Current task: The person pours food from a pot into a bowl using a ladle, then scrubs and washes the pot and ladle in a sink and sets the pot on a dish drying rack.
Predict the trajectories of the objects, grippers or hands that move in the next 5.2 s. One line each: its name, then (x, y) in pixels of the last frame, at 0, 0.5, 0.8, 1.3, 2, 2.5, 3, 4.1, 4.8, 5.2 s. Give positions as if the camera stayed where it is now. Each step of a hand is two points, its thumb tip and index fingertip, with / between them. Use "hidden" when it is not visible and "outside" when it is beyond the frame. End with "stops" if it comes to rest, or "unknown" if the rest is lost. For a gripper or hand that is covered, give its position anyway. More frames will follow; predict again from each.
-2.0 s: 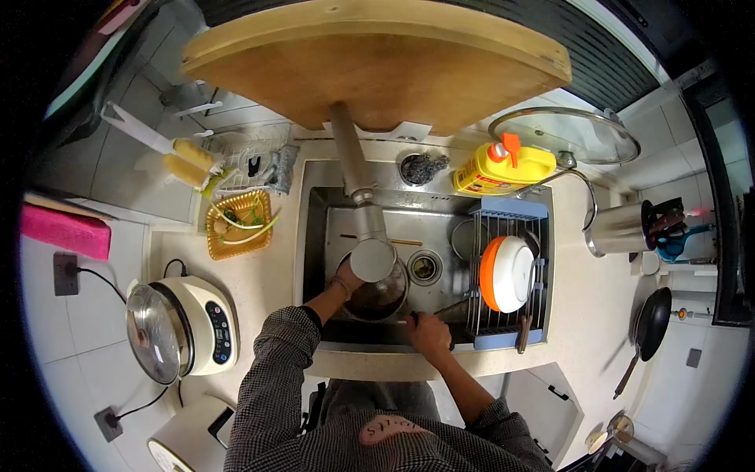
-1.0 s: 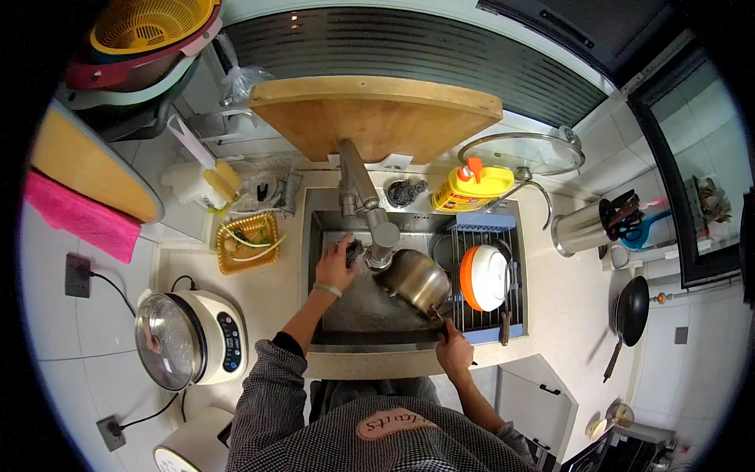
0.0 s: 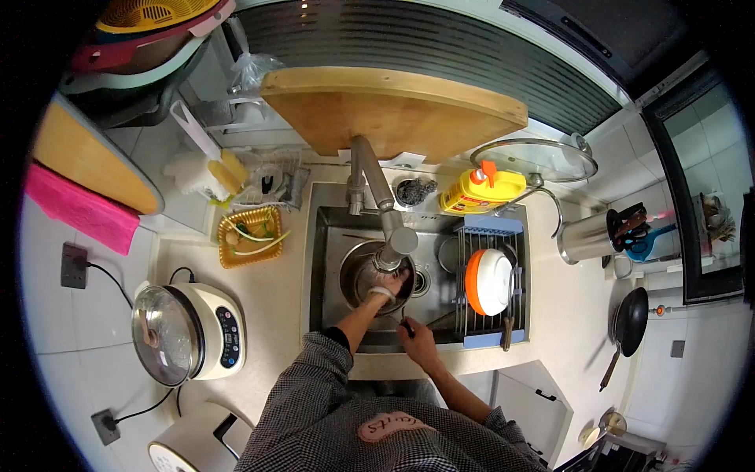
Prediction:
steel saucepan with black handle: (375, 277) (384, 279) (390, 275) (395, 276) (389, 277) (397, 276) (378, 283) (395, 283) (377, 288) (372, 266)
steel wool scrubber: (383, 262) (393, 289) (398, 303) (396, 298) (416, 284) hidden hidden hidden (351, 277) (340, 281)
left hand: (402, 278)/(399, 270) (380, 297)/(378, 287) (396, 315)/(399, 301) (390, 310)/(395, 298) (413, 290)/(409, 283) (388, 286)/(388, 277) (382, 283)/(377, 280) (391, 289)/(390, 280) (354, 282)/(346, 271) (345, 286)/(336, 276)
right hand: (403, 327)/(407, 322) (418, 321)/(424, 312) (424, 317)/(431, 308) (428, 317)/(435, 306) (422, 320)/(428, 311) (427, 319)/(434, 312) (415, 323)/(420, 316) (427, 322)/(435, 315) (403, 302)/(394, 308) (398, 284)/(386, 289)

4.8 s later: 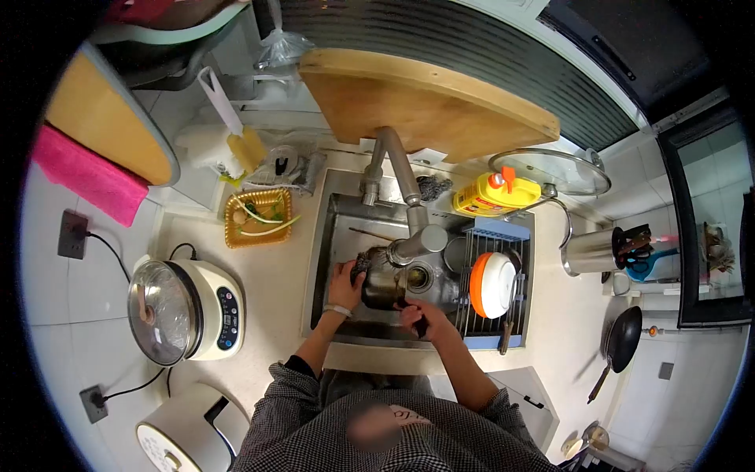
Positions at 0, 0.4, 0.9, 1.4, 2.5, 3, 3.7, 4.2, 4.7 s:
steel saucepan with black handle: (385, 281) (382, 259) (383, 290) (393, 280) (382, 282) (388, 285) (397, 291) (395, 287) (414, 269)
steel wool scrubber: (359, 268) (348, 271) (384, 240) (415, 275) hidden hidden hidden hidden hidden
left hand: (362, 273)/(354, 261) (352, 277)/(344, 265) (386, 256)/(388, 247) (406, 280)/(406, 266) (382, 244)/(374, 248) (397, 264)/(390, 257) (398, 258)/(392, 247) (388, 247)/(389, 244) (375, 259)/(371, 249)
right hand: (409, 297)/(399, 303) (406, 279)/(394, 283) (403, 327)/(401, 320) (418, 327)/(414, 316) (421, 304)/(419, 297) (406, 268)/(408, 282) (425, 267)/(422, 289) (434, 268)/(433, 289) (459, 269)/(449, 273)

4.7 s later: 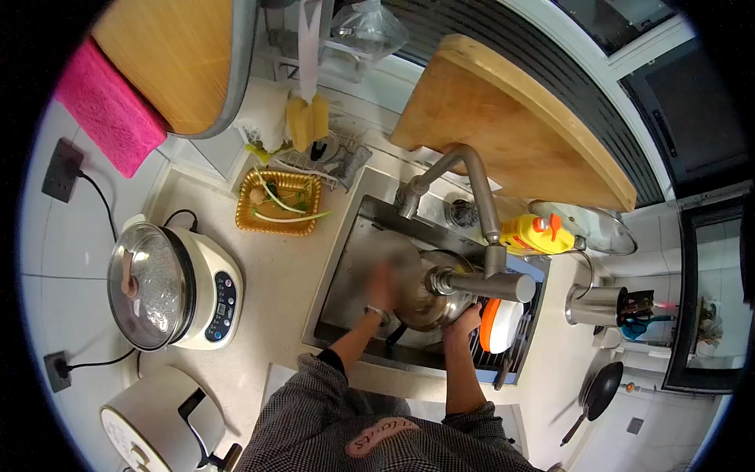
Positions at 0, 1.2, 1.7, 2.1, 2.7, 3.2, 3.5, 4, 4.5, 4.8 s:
steel saucepan with black handle: (432, 291) (453, 290) (453, 299) (438, 297) (422, 279) (418, 264) (425, 269) (407, 277) (408, 287) (404, 292)
steel wool scrubber: hidden hidden (394, 275) (386, 299) (382, 303) (378, 301) (391, 276) hidden hidden hidden
left hand: (396, 274)/(391, 262) (427, 300)/(422, 283) (396, 278)/(391, 273) (394, 308)/(387, 289) (387, 318)/(378, 296) (386, 312)/(373, 295) (395, 289)/(383, 276) (431, 299)/(419, 292) (426, 295)/(410, 288) (387, 287)/(379, 279)
right hand: (478, 302)/(465, 303) (470, 307)/(461, 297) (472, 317)/(458, 313) (467, 300)/(452, 299) (437, 288)/(429, 282) (409, 299)/(407, 299) (408, 310)/(409, 308) (420, 325)/(428, 317) (426, 332)/(431, 323) (428, 339)/(428, 330)

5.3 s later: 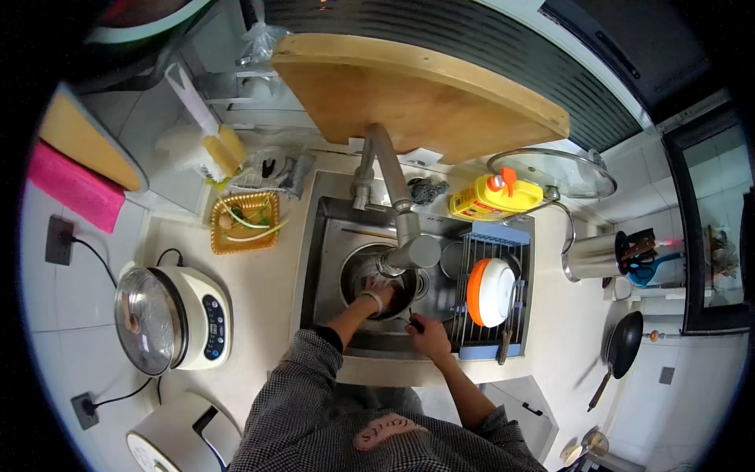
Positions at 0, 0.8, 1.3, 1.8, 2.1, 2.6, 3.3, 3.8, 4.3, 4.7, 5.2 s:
steel saucepan with black handle: (377, 281) (389, 281) (384, 282) (397, 274) (389, 276) (398, 276) (392, 279) (391, 298) (403, 287) (377, 286) (419, 280)
steel wool scrubber: hidden hidden hidden (412, 302) (425, 284) hidden hidden (375, 258) (358, 274) (328, 275) (348, 254)
left hand: (385, 295)/(385, 287) (375, 302)/(381, 290) (397, 279)/(394, 276) (411, 305)/(411, 298) (425, 292)/(427, 290) (383, 307)/(391, 298) (385, 304)/(390, 298) (379, 268)/(374, 258) (364, 278)/(350, 271) (338, 274)/(322, 261) (368, 241)/(371, 223)
right hand: (410, 328)/(414, 320) (419, 327)/(424, 317) (418, 329)/(422, 317) (423, 324)/(427, 314) (416, 327)/(421, 320) (423, 325)/(426, 317) (427, 321)/(434, 310) (418, 340)/(425, 331) (421, 335)/(425, 332) (402, 339)/(403, 327) (443, 339)/(445, 322)

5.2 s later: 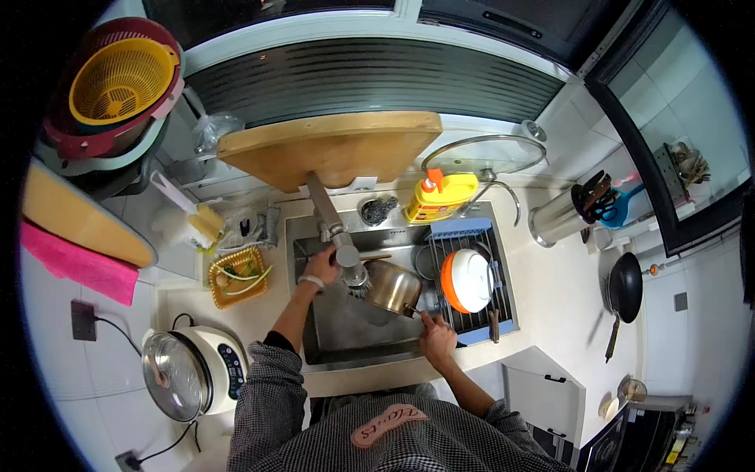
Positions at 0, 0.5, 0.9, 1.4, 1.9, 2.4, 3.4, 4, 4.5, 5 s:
steel saucepan with black handle: (390, 287) (356, 290) (378, 284) (411, 277) (397, 292) (391, 301) (379, 318) (390, 323) (395, 311) (390, 302)
steel wool scrubber: (326, 281) (338, 260) (347, 244) (330, 287) (397, 302) (368, 294) (364, 311) (387, 295) (384, 300) (407, 305)
left hand: (337, 266)/(336, 250) (333, 265)/(338, 246) (344, 247)/(343, 232) (336, 290)/(331, 281) (397, 316)/(400, 304) (374, 298)/(373, 287) (371, 302)/(374, 298) (390, 307)/(386, 292) (388, 310)/(389, 299) (403, 316)/(407, 300)
right hand: (427, 332)/(424, 316) (394, 308)/(387, 295) (416, 310)/(408, 294) (452, 323)/(449, 304) (433, 319)/(433, 310) (421, 307)/(422, 302) (401, 315)/(400, 316) (413, 312)/(407, 318) (423, 304)/(414, 308) (422, 308)/(417, 300)

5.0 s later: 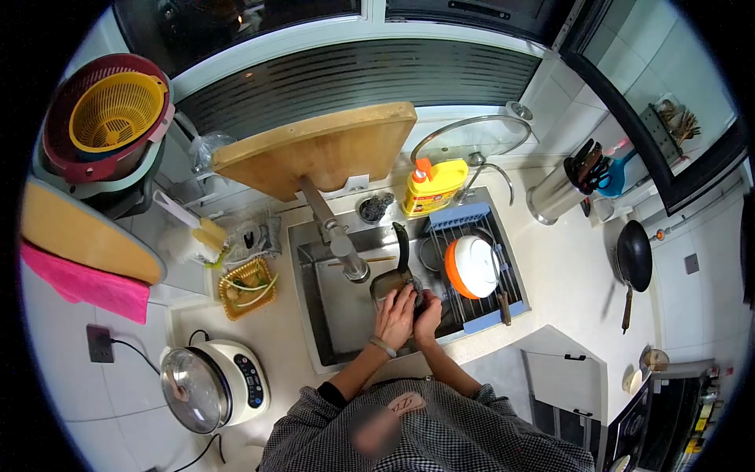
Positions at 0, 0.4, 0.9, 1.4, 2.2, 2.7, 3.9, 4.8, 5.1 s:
steel saucepan with black handle: (396, 295) (397, 291) (396, 306) (361, 307) (378, 293) (379, 284) (367, 278) (378, 278) (360, 285)
steel wool scrubber: (412, 294) (416, 302) hidden hidden hidden (359, 295) (339, 303) hidden hidden
left hand: (409, 305)/(411, 289) (411, 318)/(415, 303) (361, 284)/(360, 270) (343, 266)/(340, 245) (379, 308)/(381, 291) (373, 300)/(363, 288) (355, 305)/(337, 301) (365, 291)/(362, 281) (369, 277)/(364, 269)
right hand: (429, 297)/(423, 290) (435, 282)/(424, 281) (418, 290)/(412, 291) (383, 289)/(374, 290) (395, 281)/(388, 280) (413, 282)/(406, 279) (388, 297)/(400, 283) (398, 300)/(415, 275) (386, 307)/(401, 278)

